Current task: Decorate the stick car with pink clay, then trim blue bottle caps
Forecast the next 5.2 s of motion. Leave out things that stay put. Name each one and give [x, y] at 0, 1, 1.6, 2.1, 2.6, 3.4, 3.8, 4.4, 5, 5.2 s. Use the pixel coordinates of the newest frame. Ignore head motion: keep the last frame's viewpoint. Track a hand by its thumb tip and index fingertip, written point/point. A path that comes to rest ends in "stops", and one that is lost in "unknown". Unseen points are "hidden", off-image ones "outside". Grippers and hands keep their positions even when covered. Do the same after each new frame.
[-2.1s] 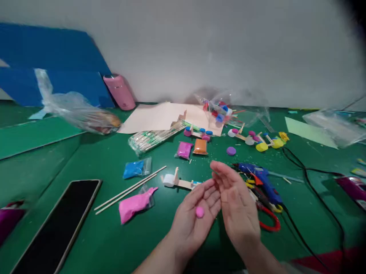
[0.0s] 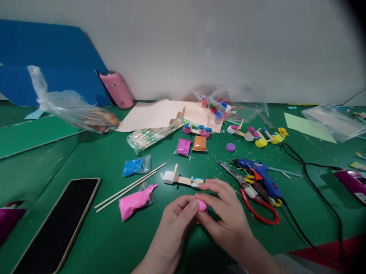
small piece of pink clay: [201, 205] [206, 219] [194, 209] hidden hidden hidden hidden [213, 220] [212, 203] [207, 211]
left hand: [200, 201]/[205, 204] [211, 229]/[210, 213] [198, 187]/[206, 186] unknown
right hand: [201, 206]/[195, 198] [211, 229]/[198, 212] [197, 235]/[194, 201] unknown

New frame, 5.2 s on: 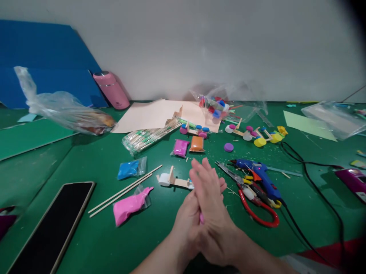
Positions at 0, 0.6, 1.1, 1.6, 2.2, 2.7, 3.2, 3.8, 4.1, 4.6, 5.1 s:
small piece of pink clay: [202, 218] [202, 213] [202, 215] [208, 206] [206, 208] [206, 208] [204, 209] [203, 209] [204, 211] [203, 210] [204, 208]
left hand: [205, 182]/[210, 169] [198, 181]/[216, 179] [198, 185]/[215, 183] [209, 203]/[214, 199] [209, 204]/[214, 213] [206, 205]/[214, 211] [206, 209]/[213, 214] [210, 208]/[216, 218] [211, 210]/[216, 220] [207, 208]/[213, 218] [205, 207]/[211, 213]
right hand: [188, 229]/[192, 171] [208, 219]/[202, 205] [207, 220]/[200, 208] [210, 209]/[208, 202] [206, 215]/[201, 204] [204, 214]/[199, 202] [203, 215]/[198, 203] [204, 216]/[196, 204] [204, 215]/[196, 205] [203, 214]/[195, 201] [202, 216]/[198, 200]

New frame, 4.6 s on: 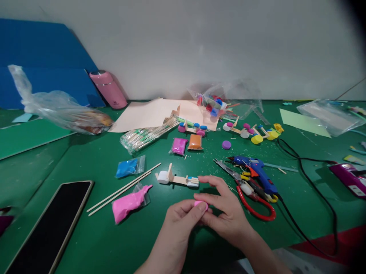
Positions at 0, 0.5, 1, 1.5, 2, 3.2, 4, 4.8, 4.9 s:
small piece of pink clay: [201, 205] [202, 203] [200, 204] [207, 196] [206, 202] [202, 205] [201, 200] [199, 207] [198, 206]
left hand: [205, 203]/[211, 213] [202, 202]/[208, 207] [208, 206]/[211, 209] [199, 197]/[209, 202] [209, 207]/[213, 198] [204, 201]/[208, 205] [197, 200]/[205, 198] [197, 204]/[205, 207] [201, 207]/[208, 209]
right hand: [201, 209]/[193, 197] [200, 211]/[196, 196] [200, 209]/[193, 198] [204, 204]/[198, 192] [211, 203]/[203, 216] [201, 209]/[195, 197] [203, 208]/[196, 189] [200, 218]/[192, 201] [200, 219]/[191, 200]

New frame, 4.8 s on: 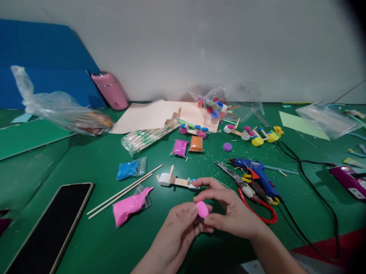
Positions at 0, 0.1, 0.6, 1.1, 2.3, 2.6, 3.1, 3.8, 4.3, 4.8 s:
small piece of pink clay: [202, 209] [201, 209] [202, 212] [199, 202] [202, 208] [201, 207] [201, 204] [202, 203] [198, 200] [195, 197]
left hand: [201, 207]/[208, 209] [204, 210]/[211, 212] [209, 211]/[213, 226] [202, 203]/[207, 209] [204, 204]/[206, 217] [205, 204]/[206, 218] [208, 204]/[211, 209] [200, 195]/[207, 200] [196, 194]/[201, 196] [191, 192]/[198, 194]
right hand: [204, 221]/[195, 204] [203, 222]/[194, 203] [200, 229]/[191, 208] [200, 217]/[194, 191] [201, 215]/[197, 194] [201, 213]/[200, 196] [203, 210]/[199, 197] [201, 210]/[200, 196] [200, 205]/[195, 197] [195, 201]/[191, 192]

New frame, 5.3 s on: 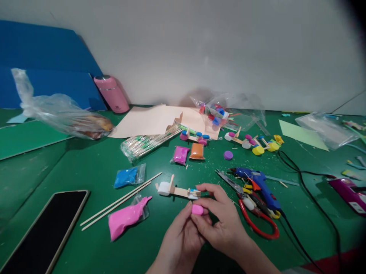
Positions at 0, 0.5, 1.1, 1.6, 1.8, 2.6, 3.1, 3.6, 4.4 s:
small piece of pink clay: [197, 209] [197, 211] [195, 189] [189, 189] stops
left hand: [193, 204]/[202, 205] [195, 204]/[202, 205] [192, 208]/[188, 206] [191, 201]/[190, 186] [191, 199]/[194, 186] [188, 198]/[195, 189] stops
right hand: [198, 215]/[192, 208] [198, 217]/[192, 205] [198, 194]/[193, 186] [192, 194]/[187, 187] [192, 194]/[186, 188] [192, 198]/[187, 186] [195, 197]/[185, 190] stops

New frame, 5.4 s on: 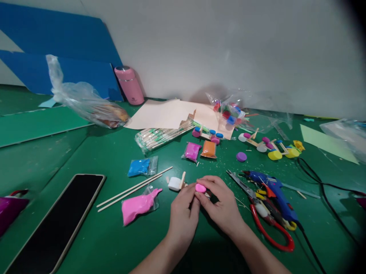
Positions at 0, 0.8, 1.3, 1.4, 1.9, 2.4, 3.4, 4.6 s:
left hand: [199, 196]/[206, 184] [199, 195]/[206, 185] [199, 195]/[205, 186] [199, 196]/[205, 186] [200, 197]/[201, 187] [198, 197]/[197, 184] [201, 199]/[195, 183] [200, 200]/[197, 187]
right hand: [200, 193]/[196, 183] [203, 191]/[197, 180] [203, 192]/[196, 182] [203, 192]/[196, 182] [213, 193]/[208, 180] [210, 198]/[204, 186] [209, 203]/[205, 187] [207, 220]/[209, 193]

